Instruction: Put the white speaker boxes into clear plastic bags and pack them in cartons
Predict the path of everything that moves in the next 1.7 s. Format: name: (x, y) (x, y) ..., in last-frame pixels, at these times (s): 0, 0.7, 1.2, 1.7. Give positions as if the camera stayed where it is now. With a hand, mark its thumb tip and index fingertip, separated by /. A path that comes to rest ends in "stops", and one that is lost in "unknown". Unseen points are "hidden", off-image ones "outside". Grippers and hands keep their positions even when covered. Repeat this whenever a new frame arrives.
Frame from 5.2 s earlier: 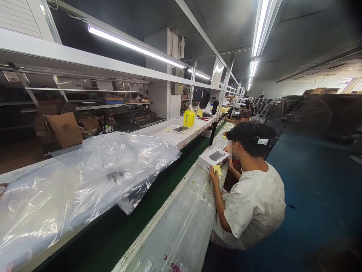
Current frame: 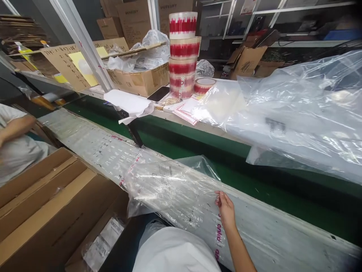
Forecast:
clear plastic bag: (173, 189) (147, 194) (147, 189) (144, 185)
right hand: (219, 191)/(214, 192) (206, 191)/(202, 193) (209, 193)/(204, 196) (206, 190)/(202, 193)

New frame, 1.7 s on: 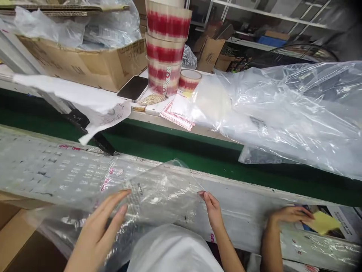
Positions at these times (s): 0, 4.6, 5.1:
white speaker box: (331, 221) (331, 221) (277, 188)
right hand: (204, 193)/(199, 194) (312, 160)/(314, 163) unknown

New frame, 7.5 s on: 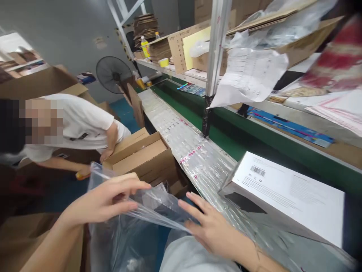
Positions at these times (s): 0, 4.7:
clear plastic bag: (133, 223) (254, 167)
white speaker box: (286, 200) (239, 170)
right hand: (192, 224)/(187, 224) (344, 176)/(340, 180)

